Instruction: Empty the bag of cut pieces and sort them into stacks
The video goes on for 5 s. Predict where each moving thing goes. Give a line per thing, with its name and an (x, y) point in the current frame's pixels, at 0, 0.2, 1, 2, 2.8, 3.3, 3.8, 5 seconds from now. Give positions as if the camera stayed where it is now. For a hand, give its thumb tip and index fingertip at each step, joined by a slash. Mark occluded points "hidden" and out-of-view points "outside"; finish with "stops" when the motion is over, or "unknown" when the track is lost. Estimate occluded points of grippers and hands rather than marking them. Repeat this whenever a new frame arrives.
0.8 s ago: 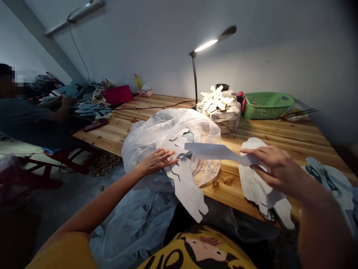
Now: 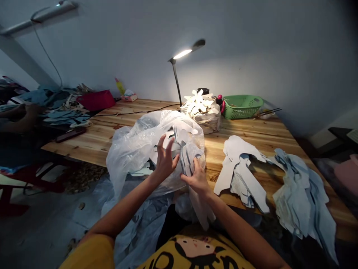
bunch of white cut pieces: (193, 173) (194, 175) (196, 175) (214, 178) (217, 181) stops
single pale curved cut piece: hidden hidden (192, 148) (207, 120) (267, 120) (334, 126) (310, 196) hidden
left hand: (178, 154)/(177, 140) (187, 157)/(182, 146) (198, 170)/(188, 154) (216, 169)/(206, 154) unknown
right hand: (180, 174)/(187, 158) (180, 175)/(192, 158) (201, 148)/(203, 145) (221, 120)/(218, 120) (287, 117)/(281, 118) outside/(357, 127) (255, 242)/(249, 227) unknown

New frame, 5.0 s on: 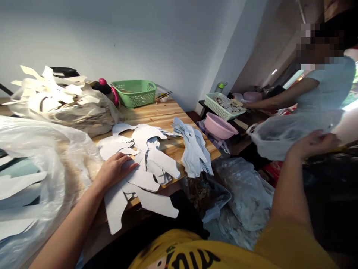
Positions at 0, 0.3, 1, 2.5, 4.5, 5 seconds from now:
bunch of white cut pieces: (134, 183) (134, 183) (135, 184) (127, 187) (134, 180) (133, 179)
small empty clear plastic bag: (291, 133) (245, 176) hidden hidden hidden hidden
left hand: (136, 164)/(133, 162) (136, 164)/(133, 162) (135, 165)/(134, 160) (116, 175)/(103, 171) (126, 179)/(116, 170) (123, 179)/(109, 174)
right hand: (291, 130)/(281, 134) (260, 146)/(259, 151) unknown

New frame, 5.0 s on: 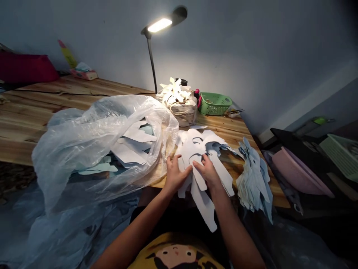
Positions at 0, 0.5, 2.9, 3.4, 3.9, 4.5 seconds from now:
large translucent plastic bag: (106, 151) (106, 151) (118, 148) (97, 143) (97, 139) (97, 139)
bunch of white cut pieces: (196, 170) (214, 157) hidden hidden hidden hidden
bunch of blue and white cut pieces: hidden hidden hidden (97, 149) (166, 152) (213, 168)
left hand: (190, 166)/(182, 156) (212, 153)/(204, 145) (54, 77)/(59, 82) outside/(52, 70) (156, 149)/(162, 139) (186, 136)/(184, 141)

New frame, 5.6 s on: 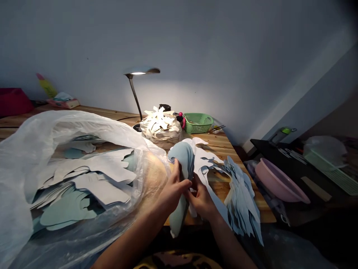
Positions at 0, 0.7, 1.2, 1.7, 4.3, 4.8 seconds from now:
large translucent plastic bag: (78, 183) (78, 183) (78, 183) (78, 183) (107, 188) (106, 176)
bunch of blue and white cut pieces: (182, 179) (185, 189) (185, 190) (192, 190) hidden hidden
left hand: (193, 181)/(183, 157) (193, 179)/(184, 161) (192, 181)/(183, 160) (183, 165)/(183, 165) (122, 159)/(118, 156) (100, 142)/(98, 138)
right hand: (180, 189)/(183, 171) (187, 188)/(189, 175) (187, 189)/(189, 175) (197, 183)/(199, 172) (148, 171)/(140, 168) (132, 128)/(131, 111)

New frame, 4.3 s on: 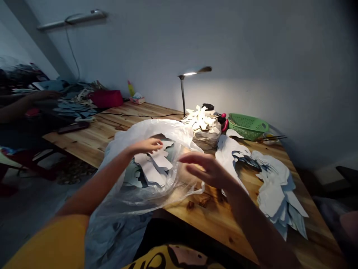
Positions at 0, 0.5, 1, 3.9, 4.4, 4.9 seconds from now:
large translucent plastic bag: (151, 168) (150, 158) (145, 162) (148, 166) stops
thick stack of grey-white cut pieces: hidden (157, 133) (151, 130) (218, 188) (221, 192) (221, 193)
left hand: (165, 149)/(162, 145) (152, 131)/(152, 128) (146, 120)/(148, 121) (216, 176)/(223, 169) (220, 171)/(226, 172) (217, 163)/(228, 170)
right hand: (184, 167)/(178, 162) (176, 124)/(178, 109) (172, 128)/(173, 120) (283, 184)/(297, 184) (213, 189)/(226, 167) (211, 185)/(222, 171)

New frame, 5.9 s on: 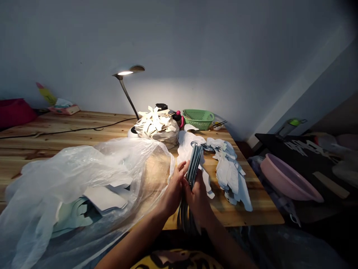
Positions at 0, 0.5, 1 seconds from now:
large translucent plastic bag: (87, 194) (87, 194) (81, 200)
thick stack of grey-white cut pieces: (190, 183) (193, 161) (187, 157)
left hand: (183, 170)/(193, 163) (179, 179)/(185, 173) (98, 159)/(102, 154)
right hand: (184, 179)/(189, 167) (185, 144)/(192, 139) (141, 159)/(142, 159)

